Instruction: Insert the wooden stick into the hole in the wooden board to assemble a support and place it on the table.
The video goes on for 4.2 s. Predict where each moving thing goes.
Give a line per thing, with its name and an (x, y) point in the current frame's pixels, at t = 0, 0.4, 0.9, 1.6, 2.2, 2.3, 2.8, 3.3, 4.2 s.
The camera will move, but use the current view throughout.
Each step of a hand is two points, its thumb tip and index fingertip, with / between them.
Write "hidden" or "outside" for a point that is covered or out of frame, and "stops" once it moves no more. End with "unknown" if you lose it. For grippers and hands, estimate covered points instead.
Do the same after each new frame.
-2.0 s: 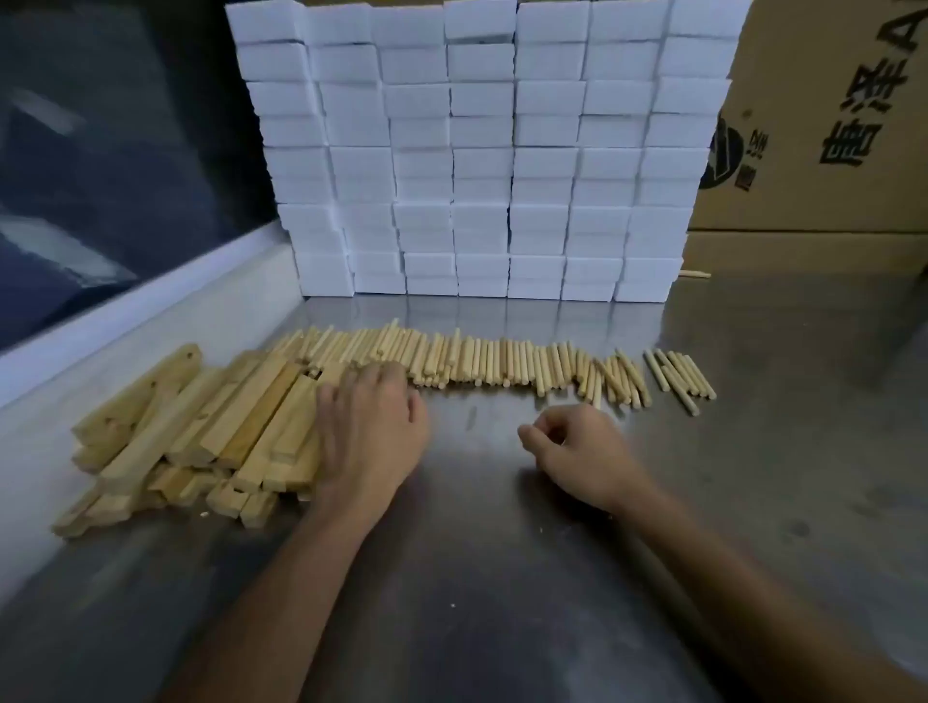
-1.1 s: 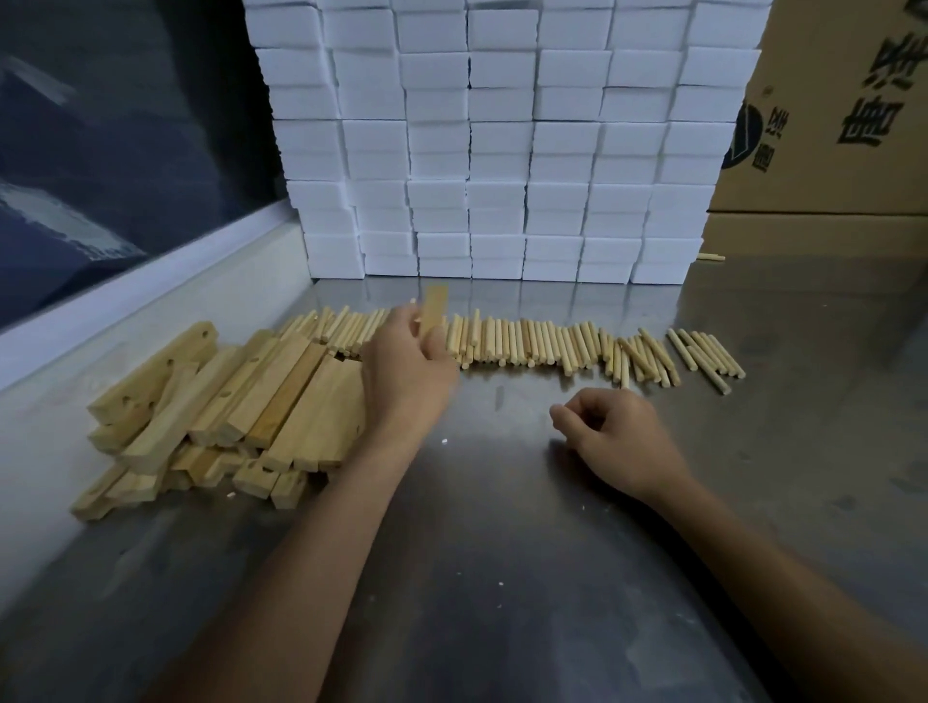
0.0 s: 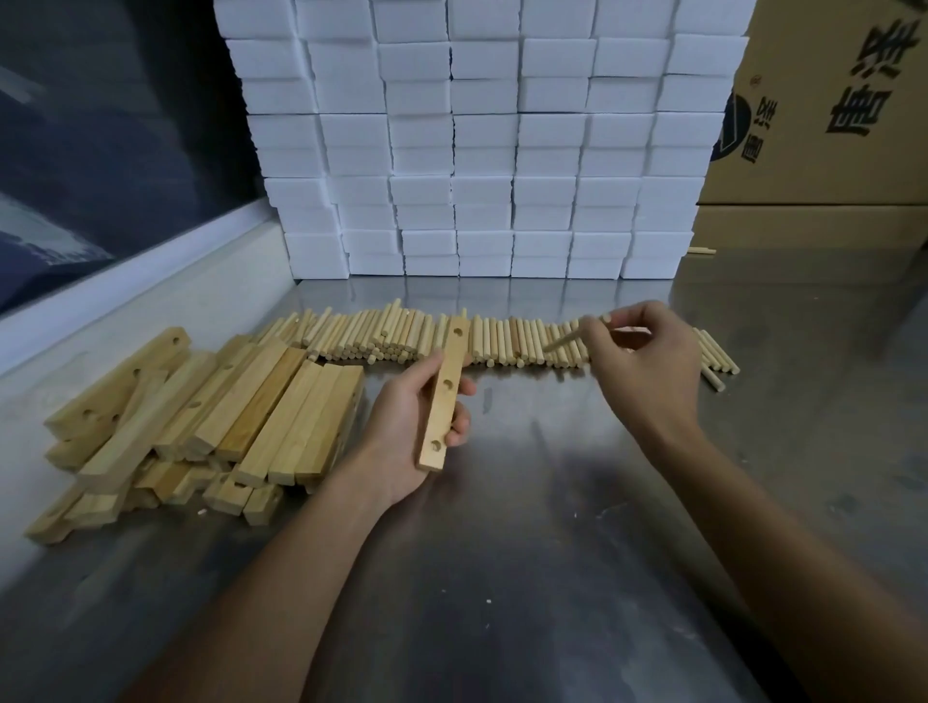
wooden board with three holes: (445, 393) (444, 401) (455, 388) (478, 396) (485, 399) (483, 401) (433, 401) (423, 397) (429, 386)
round wooden stick: (577, 333) (547, 344) (523, 359) (523, 357) (535, 369) (531, 371) (493, 340) (469, 332) (441, 293)
left hand: (449, 357)/(476, 367) (445, 369)/(468, 365) (471, 355)/(487, 333) (505, 374)/(523, 351) (513, 383)/(518, 339) (515, 386)/(517, 339) (445, 365)/(456, 359) (429, 368)/(444, 371) (425, 351)/(445, 354)
right hand: (591, 318)/(601, 329) (539, 344)/(541, 340) (519, 360)/(517, 348) (536, 359)/(540, 366) (538, 366)/(524, 381) (535, 362)/(525, 387) (592, 338)/(576, 378) (601, 379)/(624, 391) (590, 313)/(590, 326)

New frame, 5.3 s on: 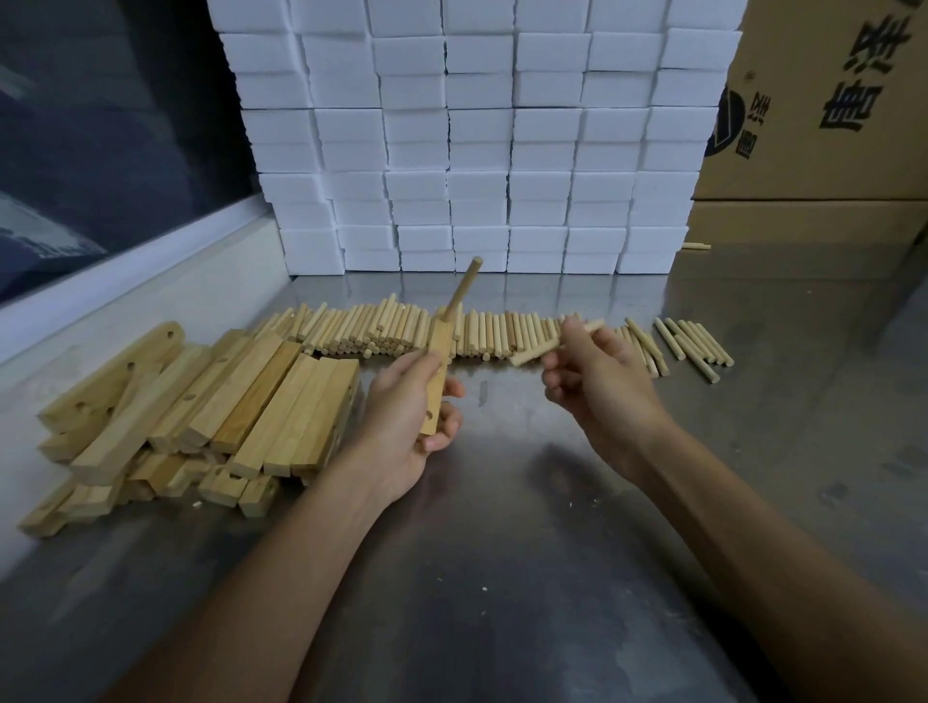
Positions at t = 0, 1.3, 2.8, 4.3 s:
wooden board with three holes: (436, 374) (467, 371) (479, 369) (434, 375)
round wooden stick: (461, 288) (529, 311) (557, 338) (447, 297)
round wooden stick: (555, 344) (491, 369) hidden (455, 330)
left hand: (435, 357)/(451, 362) (455, 362)/(469, 348) (478, 357)/(510, 339) (420, 365)/(453, 372)
right hand: (560, 321)/(547, 340) (486, 368)/(491, 371) (503, 372)/(502, 386) (586, 357)/(613, 374)

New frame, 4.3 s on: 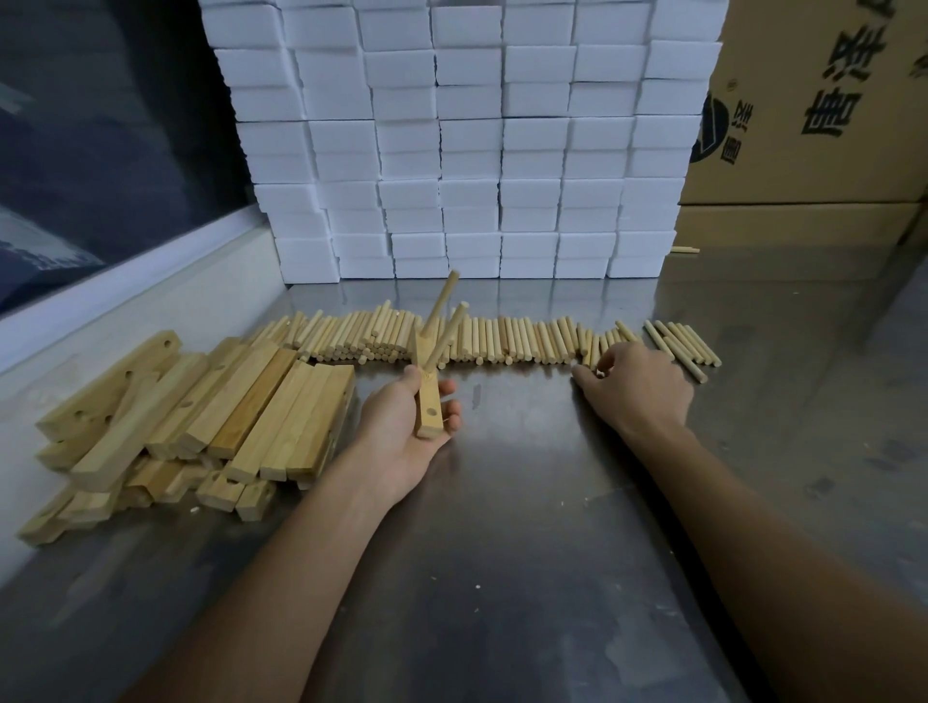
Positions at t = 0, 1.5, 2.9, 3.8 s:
round wooden stick: (439, 303) (425, 294) (466, 310) (461, 315)
round wooden stick: (448, 335) (427, 325) (477, 346) (466, 353)
round wooden stick: hidden (544, 321) hidden (440, 410)
right hand: (577, 360)/(604, 377) (536, 366)/(538, 346) (440, 406)/(433, 408) (451, 392)/(464, 410)

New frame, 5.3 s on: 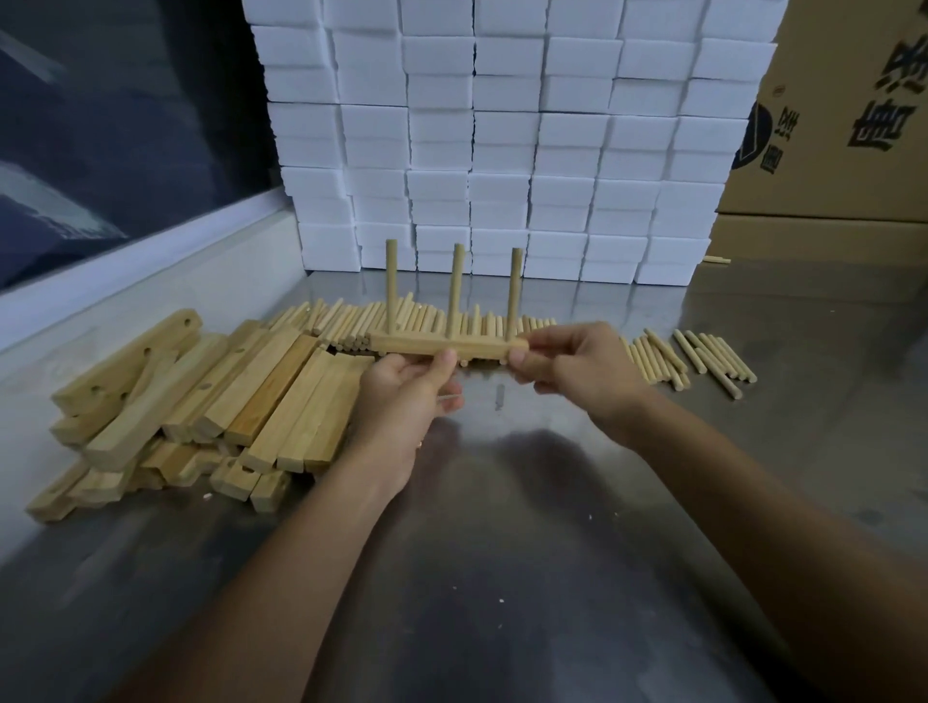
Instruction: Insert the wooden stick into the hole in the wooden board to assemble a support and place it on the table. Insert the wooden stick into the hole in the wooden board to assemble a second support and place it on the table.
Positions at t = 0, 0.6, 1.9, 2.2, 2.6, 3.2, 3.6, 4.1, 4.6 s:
wooden board with three holes: (448, 348) (454, 285) (423, 275) stops
round wooden stick: (392, 287) (414, 256) (393, 242) stops
round wooden stick: (455, 291) (446, 252) (423, 244) stops
round wooden stick: (513, 294) (482, 245) (456, 248) stops
left hand: (443, 352)/(443, 358) (470, 361)/(471, 381) (466, 355)/(467, 373) (464, 358)/(467, 372) (461, 360)/(467, 377) (370, 364)/(350, 351) (386, 338)/(373, 332) (430, 324)/(448, 338) (445, 338)/(461, 359)
right hand: (511, 357)/(512, 345) (491, 278)/(497, 277) (470, 284)/(473, 284) (486, 261)/(479, 266) (485, 258)/(476, 263) (570, 351)/(563, 351) (561, 357)/(556, 354) (510, 356)/(525, 338) (619, 370)/(641, 373)

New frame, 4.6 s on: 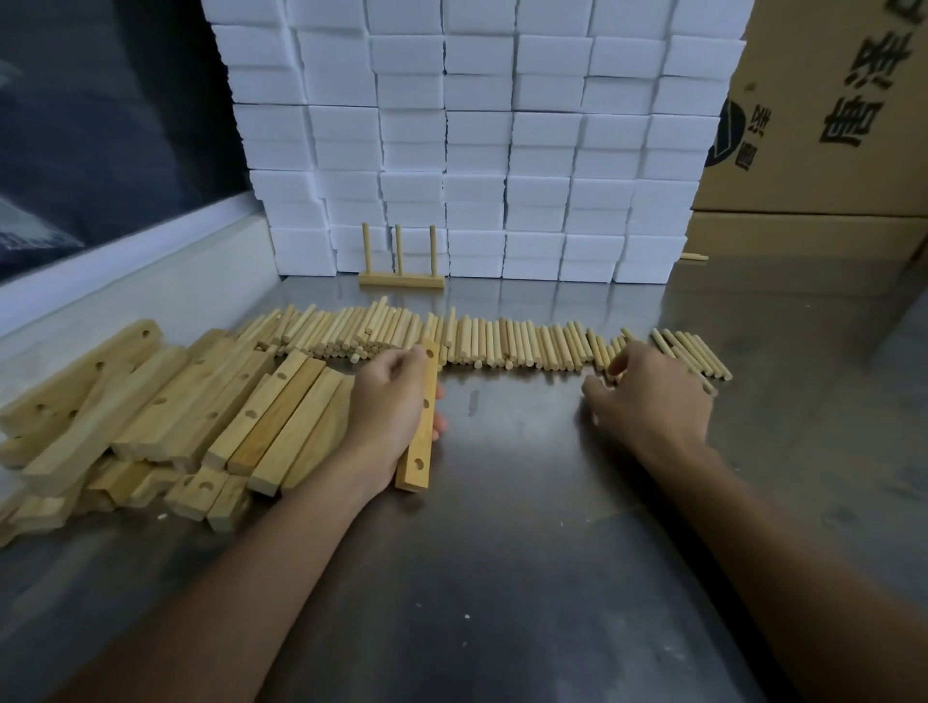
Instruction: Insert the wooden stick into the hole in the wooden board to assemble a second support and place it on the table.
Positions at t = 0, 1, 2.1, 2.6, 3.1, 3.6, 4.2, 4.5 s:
wooden board with three holes: (420, 415) (419, 412) (432, 405) (441, 418) (448, 413) (455, 415) (458, 425) (456, 424)
round wooden stick: hidden (637, 340) (503, 348) (506, 373) (498, 362) (507, 365) (511, 375) (534, 354)
left hand: (414, 343)/(431, 364) (416, 341)/(436, 354) (474, 352)/(461, 345) (465, 355)/(475, 350) (480, 366)/(492, 334) (489, 372)/(501, 337) (471, 375)/(500, 359) (464, 379)/(500, 378)
right hand: (592, 371)/(615, 373) (622, 307)/(633, 314) (525, 362)/(522, 362) (491, 370)/(483, 359) (500, 366)/(498, 362) (507, 360)/(505, 373) (517, 368)/(509, 378) (514, 361)/(516, 331)

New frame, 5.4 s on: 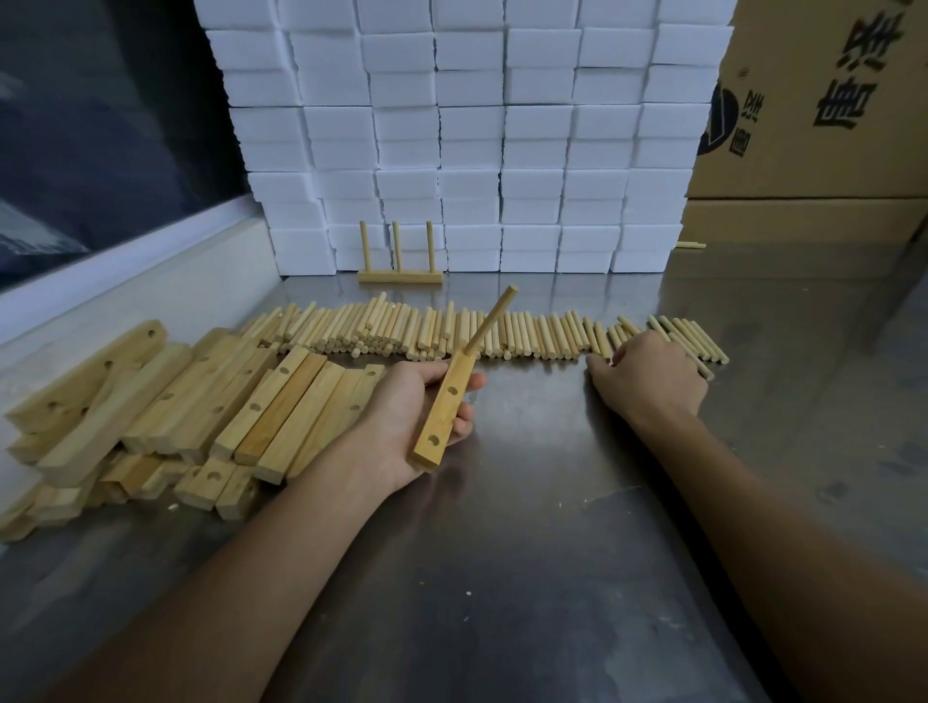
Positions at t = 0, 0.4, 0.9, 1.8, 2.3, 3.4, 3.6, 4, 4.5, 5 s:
wooden board with three holes: (445, 404) (441, 406) (440, 406) (434, 403) (440, 404) (441, 403) (446, 407) (443, 406) (445, 406) (450, 386)
round wooden stick: (490, 319) (484, 318) (484, 320) (466, 311) (473, 315) (473, 319) (483, 322) (461, 344) (465, 343) (471, 326)
round wooden stick: hidden (617, 339) (593, 318) (489, 356) (465, 379) (460, 383) (460, 382) (459, 379) (459, 376) (495, 344)
left hand: (455, 371)/(481, 372) (453, 369)/(477, 373) (450, 369)/(476, 372) (441, 364)/(469, 366) (438, 365)/(467, 365) (431, 374)/(463, 361) (437, 373)/(470, 361) (435, 374)/(464, 364) (434, 370)/(462, 354) (446, 355)/(484, 364)
right hand: (595, 354)/(617, 379) (638, 328)/(648, 337) (598, 296)/(577, 306) (507, 356)/(504, 355) (472, 374)/(458, 369) (449, 379)/(474, 388) (456, 369)/(464, 381) (445, 360)/(474, 373) (446, 360)/(492, 384) (450, 356)/(470, 348)

